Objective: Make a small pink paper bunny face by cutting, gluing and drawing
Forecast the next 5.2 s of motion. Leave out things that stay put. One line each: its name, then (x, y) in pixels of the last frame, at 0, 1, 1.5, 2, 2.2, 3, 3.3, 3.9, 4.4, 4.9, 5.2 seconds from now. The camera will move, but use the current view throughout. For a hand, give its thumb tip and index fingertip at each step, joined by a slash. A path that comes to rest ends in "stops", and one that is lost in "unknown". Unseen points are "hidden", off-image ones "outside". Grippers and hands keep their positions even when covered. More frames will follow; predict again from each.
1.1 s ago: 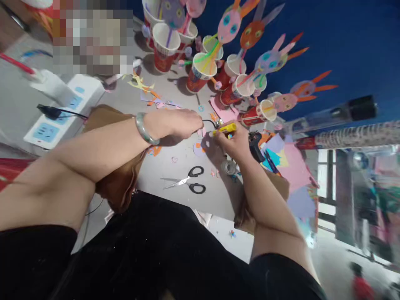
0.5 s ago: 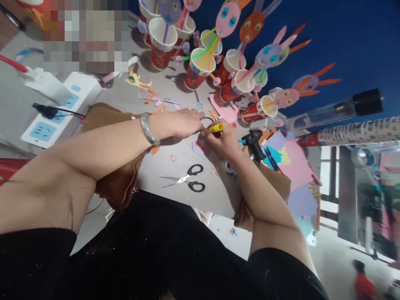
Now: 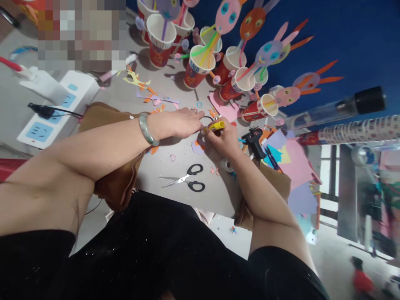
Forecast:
yellow glue stick: (217, 126) (218, 127) (221, 126) (212, 124) (219, 124) (228, 123) (230, 113) (201, 87) (192, 96) stops
left hand: (195, 127)/(198, 131) (194, 128)/(199, 131) (189, 127)/(197, 131) (188, 125)/(193, 128) (187, 124)/(191, 129) (189, 125)/(195, 131) (211, 124)/(214, 123) (203, 98)/(199, 97) (186, 104)/(189, 99) (184, 104)/(192, 96) (186, 105)/(196, 96)
right hand: (207, 130)/(211, 129) (208, 131)/(213, 129) (210, 130)/(214, 128) (201, 128)/(205, 128) (210, 127)/(214, 126) (216, 127)/(220, 125) (228, 109)/(232, 112) (200, 115)/(204, 110) (202, 123)/(200, 121) (203, 124)/(201, 125) (210, 125)/(208, 126)

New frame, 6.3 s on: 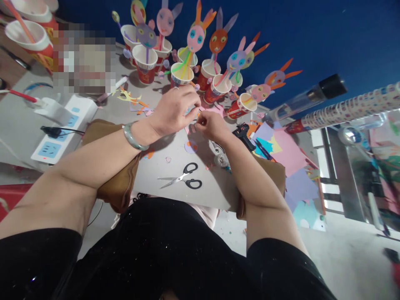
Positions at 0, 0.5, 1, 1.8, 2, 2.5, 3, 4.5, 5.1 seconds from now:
purple paper bunny face: (190, 147) (190, 147) (191, 145) (190, 145) (190, 146) (188, 147) (202, 137) (212, 140) (209, 142)
pink paper bunny ear: hidden hidden (210, 119) (214, 119) (213, 120) hidden hidden (214, 126) (212, 128)
left hand: (197, 108)/(199, 110) (199, 112)/(200, 113) (191, 143)/(191, 139) (190, 148)/(191, 142) (190, 148)/(189, 144) (189, 149)/(186, 145) (207, 142)/(201, 125) (213, 136)/(206, 139) (212, 137)/(202, 142)
right hand: (197, 125)/(193, 125) (184, 125)/(184, 128) (214, 124)/(216, 125) (211, 121)/(216, 120) (210, 121)/(218, 121) (216, 116)/(223, 119) (228, 113)/(221, 117) (213, 118)/(216, 125) (210, 121)/(214, 127)

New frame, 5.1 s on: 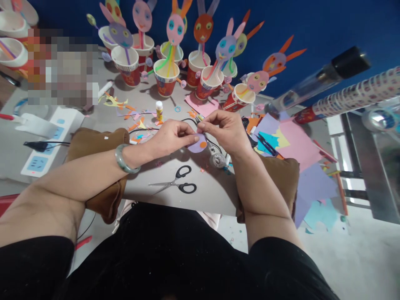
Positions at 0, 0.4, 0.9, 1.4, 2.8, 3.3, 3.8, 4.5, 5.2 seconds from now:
purple paper bunny face: (198, 143) (197, 144) (195, 144) (193, 140) (188, 135) (180, 114) (180, 119) (181, 126) (186, 132)
pink paper bunny ear: (199, 128) (198, 129) (197, 127) (197, 122) (190, 119) (175, 97) (176, 99) (179, 110) (183, 114)
pink paper bunny ear: (184, 129) (184, 129) (184, 129) (184, 129) (184, 129) (184, 129) (191, 126) (205, 119) (197, 119)
left hand: (200, 138)/(191, 144) (199, 139)/(190, 144) (198, 139)/(191, 142) (199, 134)/(193, 135) (195, 128)/(191, 130) (188, 102)/(178, 108) (183, 114)/(177, 110) (187, 124)/(179, 116) (192, 128)/(184, 121)
right hand: (194, 122)/(201, 127) (194, 124)/(201, 128) (194, 124)/(201, 129) (192, 128)/(198, 130) (188, 134)/(196, 133) (195, 127)/(194, 127) (185, 126)/(185, 127) (205, 114)/(211, 112) (197, 114)/(205, 117)

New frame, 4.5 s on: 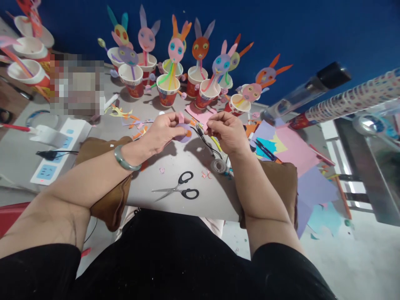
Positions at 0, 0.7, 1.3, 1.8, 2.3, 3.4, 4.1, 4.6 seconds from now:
purple paper bunny face: (183, 134) (188, 140) (188, 142) (187, 142) stops
pink paper bunny ear: (181, 119) (184, 123) stops
pink paper bunny ear: (206, 127) (198, 128) (196, 130) (196, 131) (194, 133) (195, 128) stops
left hand: (189, 132)/(181, 125) (193, 136)/(186, 129) (193, 139)/(188, 129) (192, 139)/(188, 129) (192, 138)/(187, 129) (191, 133)/(186, 126) (192, 130)/(186, 135) (191, 131)/(187, 135)
right hand: (205, 123)/(211, 121) (198, 123)/(205, 125) (193, 128)/(200, 130) (191, 129)/(199, 130) (191, 130)/(199, 130) (187, 136)/(195, 130) (188, 135)/(194, 138) (188, 135)/(195, 139)

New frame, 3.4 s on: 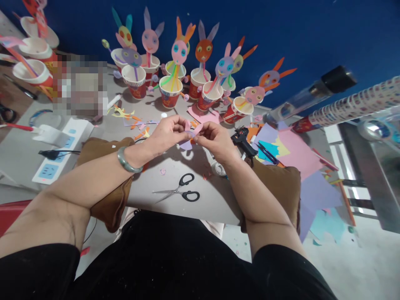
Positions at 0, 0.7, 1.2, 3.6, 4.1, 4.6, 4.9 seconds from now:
left hand: (192, 135)/(188, 128) (194, 133)/(188, 138) (193, 133)/(188, 138) (193, 136)/(192, 133) (194, 133)/(189, 134) (192, 131)/(193, 137) (191, 134)/(190, 133)
right hand: (189, 138)/(196, 132) (190, 138)/(196, 140) (190, 137)/(197, 141) unknown

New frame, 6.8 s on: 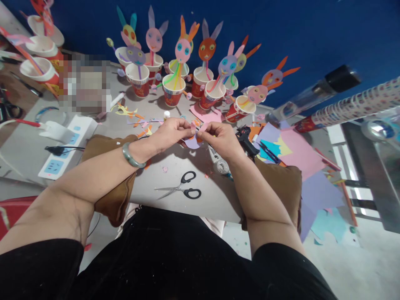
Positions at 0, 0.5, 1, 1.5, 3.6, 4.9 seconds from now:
left hand: (195, 131)/(194, 132) (195, 130)/(193, 133) (195, 132)/(193, 133) (194, 136)/(192, 138) (193, 171)/(201, 147) (195, 169)/(197, 148)
right hand: (194, 132)/(198, 137) (192, 136)/(199, 136) (194, 132)/(199, 137) (208, 124)/(207, 120) unknown

